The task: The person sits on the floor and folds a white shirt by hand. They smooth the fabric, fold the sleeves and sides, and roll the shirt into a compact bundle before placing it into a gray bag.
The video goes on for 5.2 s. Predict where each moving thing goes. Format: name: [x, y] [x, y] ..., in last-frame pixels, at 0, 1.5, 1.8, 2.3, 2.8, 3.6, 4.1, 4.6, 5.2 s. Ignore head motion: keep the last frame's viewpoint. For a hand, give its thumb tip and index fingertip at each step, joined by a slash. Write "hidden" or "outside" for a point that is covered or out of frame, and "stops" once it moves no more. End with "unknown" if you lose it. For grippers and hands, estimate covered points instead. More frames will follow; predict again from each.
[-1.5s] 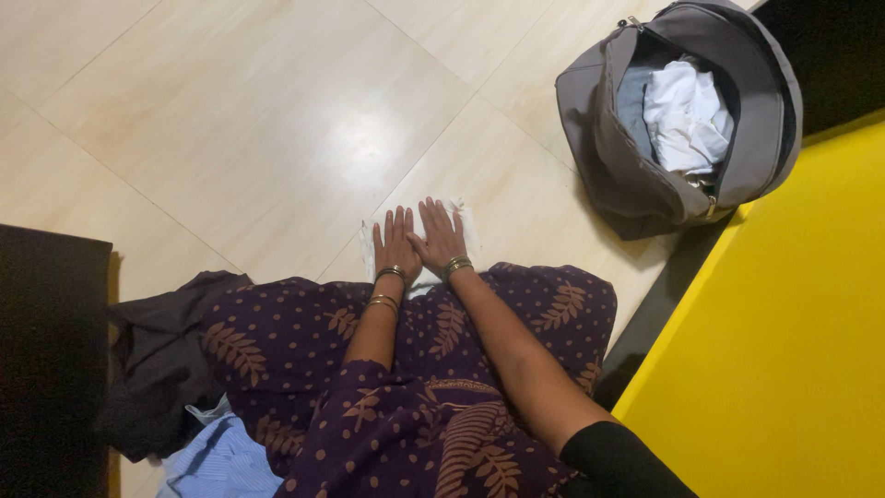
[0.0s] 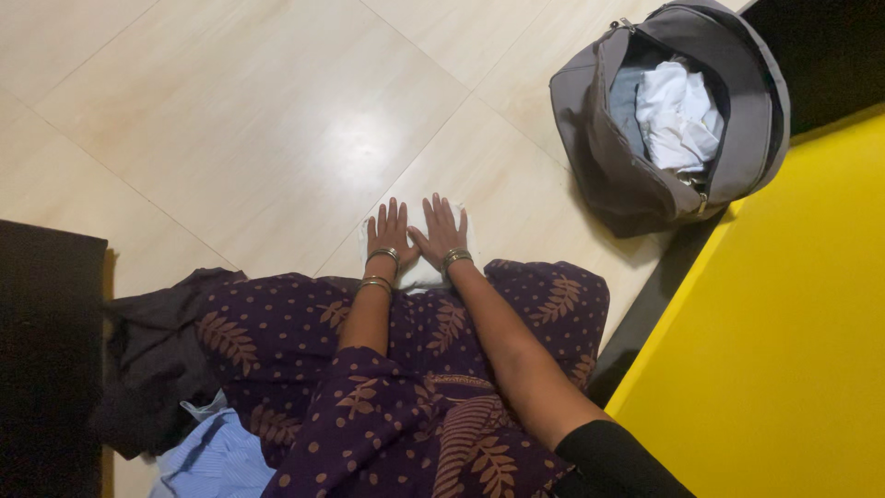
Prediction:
white collared shirt: [419, 250] [422, 257] [424, 229] [416, 222] [413, 231] [406, 230] [409, 234] stops
left hand: [417, 240]/[402, 203] [400, 269]/[370, 253] [393, 245]/[379, 229] [392, 257]/[382, 238] [387, 246]/[378, 248] [424, 233]/[398, 202] [423, 224]/[397, 204] [440, 249]/[446, 240] [440, 258]/[442, 256]
right hand: [409, 229]/[428, 199] [437, 244]/[460, 242] [453, 228]/[469, 213] [467, 230]/[465, 217] [451, 232]/[458, 218] [433, 235]/[438, 224] [433, 236]/[437, 233] [447, 214]/[447, 210] [452, 217]/[453, 207]

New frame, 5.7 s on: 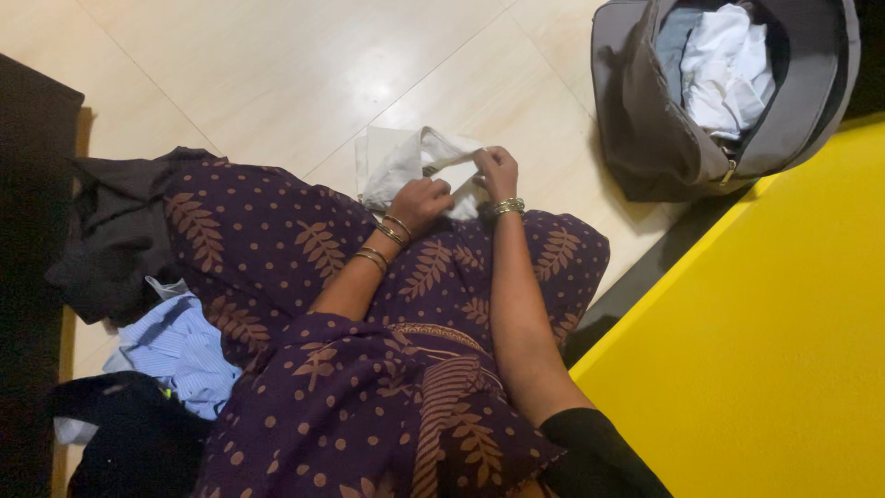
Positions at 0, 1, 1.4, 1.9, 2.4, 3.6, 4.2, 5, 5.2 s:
left hand: [450, 204]/[446, 204] [452, 226]/[452, 227] [455, 217]/[461, 208] [434, 183]/[429, 154] [404, 162]/[388, 132] [414, 172]/[383, 138] [405, 175]/[399, 166] [414, 221]/[409, 172] [417, 221]/[408, 174]
right hand: [478, 152]/[479, 155] [479, 138]/[476, 129] [468, 141]/[467, 133] [439, 167]/[453, 162] [466, 150]/[462, 150] [451, 156]/[453, 151] [427, 177]/[431, 166] [406, 226]/[418, 163] [404, 223]/[418, 162]

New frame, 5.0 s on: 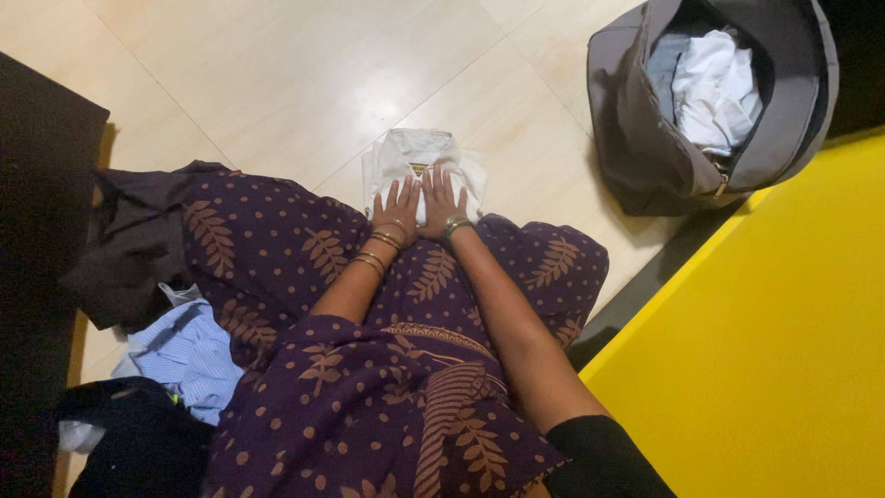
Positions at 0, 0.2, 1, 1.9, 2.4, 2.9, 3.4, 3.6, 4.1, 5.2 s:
white collared shirt: [422, 174] [423, 175] [425, 176] [428, 187] [436, 189] [441, 188] [471, 183] [483, 183] [473, 185] [752, 186]
left hand: [421, 228]/[417, 181] [424, 228]/[417, 182] [422, 227]/[419, 191] [420, 224]/[393, 188] [416, 216]/[403, 225] [438, 234]/[438, 234] [438, 251]/[433, 223] [438, 251]/[437, 225] [436, 249]/[433, 231] [304, 236]/[307, 220]
right hand: [413, 233]/[426, 172] [411, 231]/[426, 170] [422, 228]/[431, 178] [426, 234]/[435, 189] [426, 227]/[467, 188] [444, 204]/[440, 203] [474, 202]/[495, 187] [482, 199]/[498, 189] [481, 211]/[494, 199] [751, 231]/[798, 222]

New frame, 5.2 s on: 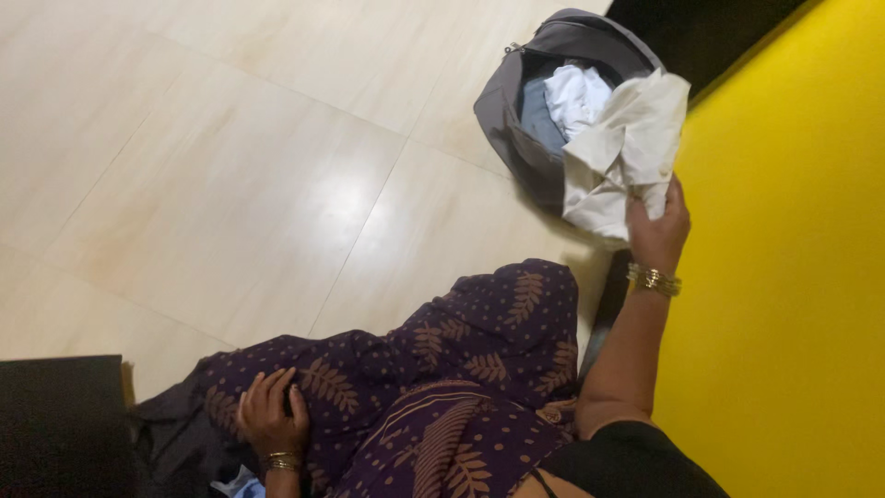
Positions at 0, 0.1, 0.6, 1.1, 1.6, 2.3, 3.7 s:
white collared shirt: [622, 155] [646, 117] [553, 111] [531, 102] [536, 109] stops
light blue shirt: [239, 486] [239, 486] [239, 486] [239, 486] [239, 486] [239, 486] [321, 419]
left hand: [295, 386]/[291, 371] [293, 386]/[289, 371] [289, 385]/[283, 371] [287, 384]/[282, 370] [291, 377]/[286, 363] [252, 436]/[203, 442] [288, 418]/[331, 361]
right hand: [630, 192]/[656, 169] [646, 162]/[672, 131] [576, 116]/[596, 88] [517, 126]/[522, 109] [519, 244]/[526, 229] [518, 247]/[524, 241] [416, 341]/[408, 318]

